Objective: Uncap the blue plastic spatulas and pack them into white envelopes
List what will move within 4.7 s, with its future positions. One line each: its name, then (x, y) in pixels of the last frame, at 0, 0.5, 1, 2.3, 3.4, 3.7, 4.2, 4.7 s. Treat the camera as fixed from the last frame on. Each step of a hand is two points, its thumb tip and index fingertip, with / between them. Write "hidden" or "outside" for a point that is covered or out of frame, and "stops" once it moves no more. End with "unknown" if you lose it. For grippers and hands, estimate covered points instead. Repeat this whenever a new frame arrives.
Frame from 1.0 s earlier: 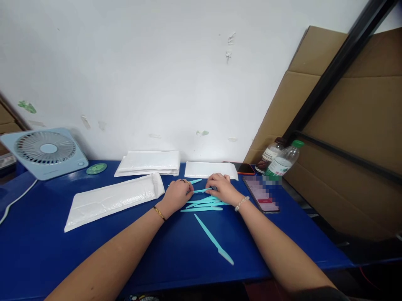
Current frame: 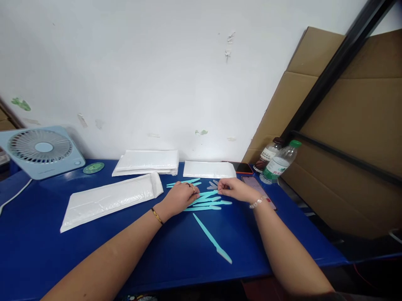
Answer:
blue plastic spatula: (201, 208) (201, 208) (201, 208) (201, 208) (201, 208) (201, 208) (200, 197) (194, 192)
blue plastic spatula: (207, 194) (190, 186) hidden hidden hidden hidden hidden hidden
blue plastic spatula: (211, 203) (211, 203) (211, 203) (211, 203) (199, 190) (193, 191) hidden hidden
clear plastic cap: hidden hidden hidden (216, 209) (216, 209) (216, 209) (211, 197) (217, 194)
clear plastic cap: hidden hidden hidden (226, 202) (213, 189) (213, 190) hidden hidden
left hand: (200, 195)/(198, 197) (181, 186)/(183, 182) (189, 186)/(188, 191) (186, 186)/(187, 177) (189, 188)/(188, 190) (185, 189)/(187, 180) (197, 196)/(197, 193) (187, 188)/(190, 181)
right hand: (219, 192)/(221, 193) (215, 190)/(214, 190) (210, 189)/(211, 189) (224, 203)/(224, 198) (214, 191)/(215, 191) (216, 193)/(216, 192) (209, 201)/(210, 199) (215, 194)/(218, 195)

